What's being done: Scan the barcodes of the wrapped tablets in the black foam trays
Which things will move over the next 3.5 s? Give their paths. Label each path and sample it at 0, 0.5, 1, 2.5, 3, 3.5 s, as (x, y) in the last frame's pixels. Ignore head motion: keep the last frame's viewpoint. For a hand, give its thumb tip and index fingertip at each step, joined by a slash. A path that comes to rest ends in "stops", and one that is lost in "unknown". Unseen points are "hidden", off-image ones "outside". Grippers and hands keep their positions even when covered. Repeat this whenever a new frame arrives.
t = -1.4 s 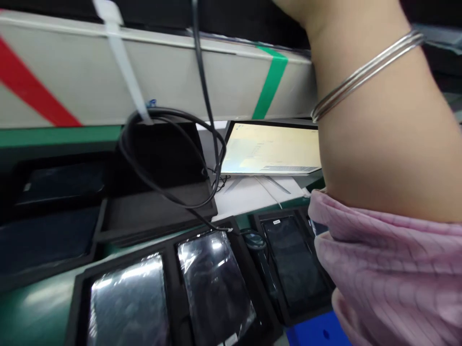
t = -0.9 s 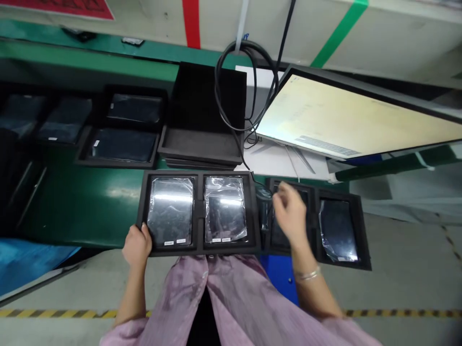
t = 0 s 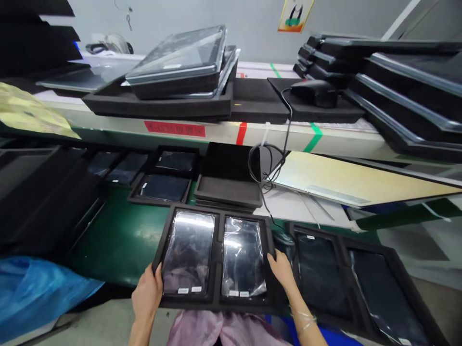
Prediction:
black foam tray with two wrapped tablets: (217, 258) (216, 258) (219, 247) stops
empty black foam tray: (230, 173) (228, 177) (202, 219) (204, 256) (218, 188) (227, 181)
left hand: (160, 266)/(154, 264) (200, 188)/(194, 187) unknown
right hand: (269, 253)/(273, 248) (263, 253)/(267, 254) (225, 243)/(246, 233) (267, 267)/(264, 255) (236, 207)/(240, 207) (227, 191)/(230, 197)

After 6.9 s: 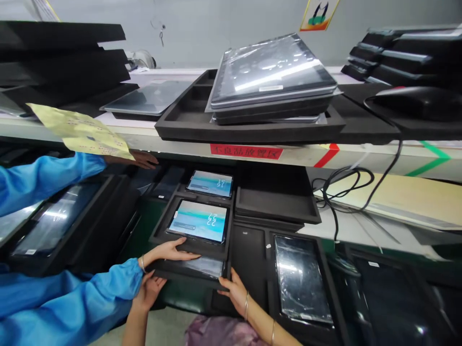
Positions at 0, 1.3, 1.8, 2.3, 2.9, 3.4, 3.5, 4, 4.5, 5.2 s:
black foam tray with two wrapped tablets: (202, 216) (200, 261) (231, 282) (230, 279) (236, 279) stops
black handheld barcode scanner: (346, 279) (346, 279) (346, 279) (340, 276) outside outside (459, 319) (434, 299) (435, 300) outside
right hand: (219, 275)/(221, 263) (256, 300)/(252, 263) (300, 258)/(288, 245) (340, 292)/(343, 278) outside outside outside (442, 310)/(436, 305) (437, 308)/(434, 304) outside

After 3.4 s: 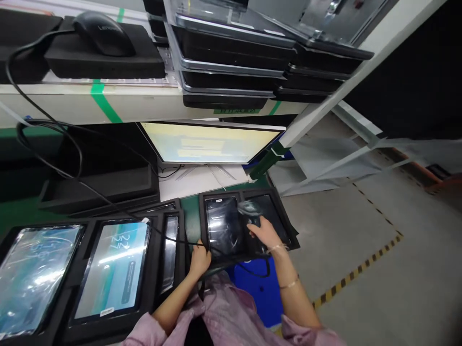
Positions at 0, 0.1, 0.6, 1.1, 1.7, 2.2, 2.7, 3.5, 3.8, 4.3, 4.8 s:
black handheld barcode scanner: (251, 213) (241, 209) (234, 203) (235, 203) (284, 235) (293, 258) (296, 259) (293, 266) (292, 262) stops
left hand: (207, 251)/(203, 241) (207, 250)/(202, 242) (206, 249)/(204, 244) (206, 249)/(205, 244) (242, 237)/(245, 229) (266, 227)/(252, 222) (256, 212)/(255, 217) (252, 209)/(247, 205) (252, 208)/(248, 204) (254, 210)/(248, 206) (256, 210)/(248, 206)
right hand: (248, 226)/(248, 222) (240, 219)/(241, 215) (233, 208)/(234, 206) (232, 208)/(234, 206) (275, 230)/(277, 230) (290, 254)/(287, 252) (294, 257)/(292, 258) (286, 260)/(285, 259) stops

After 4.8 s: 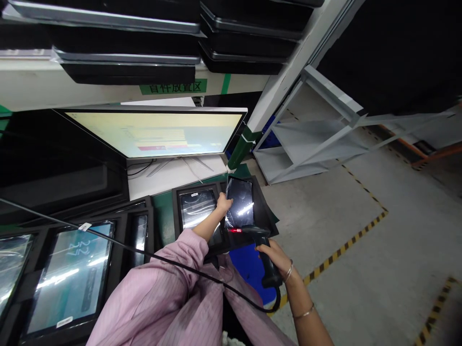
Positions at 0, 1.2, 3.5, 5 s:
black foam tray with two wrapped tablets: (36, 279) (36, 279) (84, 265) (100, 261)
black handheld barcode scanner: (263, 250) (265, 249) (155, 268) (133, 324)
left hand: (235, 199)/(228, 196) (232, 200)/(227, 196) outside (20, 296)/(27, 295)
right hand: (257, 248)/(257, 246) (259, 247)/(258, 245) (145, 272)/(150, 259) (122, 322)/(133, 309)

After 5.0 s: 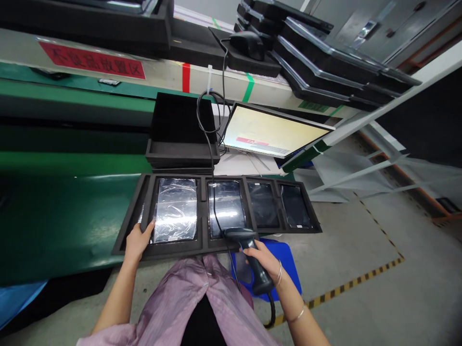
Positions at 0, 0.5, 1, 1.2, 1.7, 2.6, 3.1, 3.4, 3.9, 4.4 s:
black foam tray with two wrapped tablets: (202, 213) (203, 210) (198, 212) (199, 210) (199, 210) (199, 210) (199, 210) (199, 210) (198, 214) (191, 217)
black handheld barcode scanner: (250, 254) (205, 259) (194, 259) (195, 257) (193, 257) (189, 259) (191, 257) (212, 249) (257, 246) (344, 231)
left hand: (154, 221)/(146, 224) (154, 220)/(148, 223) (164, 226)/(141, 213) (173, 240)/(176, 228) (174, 254)/(178, 242) (172, 255)/(176, 245) (172, 253)/(176, 243) (165, 249)/(169, 234) (158, 210)/(152, 212) (249, 197)/(244, 195)
right hand: (245, 249)/(242, 247) (198, 256)/(196, 252) (188, 255)/(186, 254) (189, 254)/(187, 253) (187, 251)/(185, 252) (184, 253)/(183, 252) (184, 252)/(184, 252) (209, 244)/(210, 239) (258, 248)/(256, 243) (345, 231)/(338, 225)

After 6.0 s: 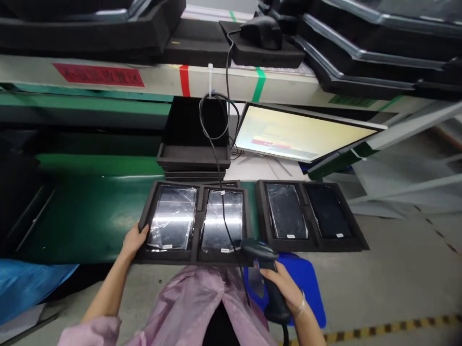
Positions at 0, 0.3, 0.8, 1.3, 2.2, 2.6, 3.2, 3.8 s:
black foam tray with two wrapped tablets: (198, 223) (205, 227) (205, 230) (204, 230) (213, 224) stops
black handheld barcode scanner: (267, 274) (256, 283) (257, 283) (257, 280) (266, 283) (239, 270) (217, 279) (218, 281)
left hand: (149, 226)/(146, 228) (153, 239)/(148, 243) (154, 238)/(148, 244) (154, 237)/(148, 242) (164, 225)/(157, 229) (164, 238)/(159, 233) (164, 237)/(161, 227) (164, 236)/(160, 227)
right hand: (261, 269)/(260, 266) (252, 278)/(254, 278) (253, 278)/(255, 277) (254, 277)/(255, 276) (260, 275)/(261, 276) (234, 265)/(233, 260) (212, 280)/(212, 274) (213, 281)/(213, 273)

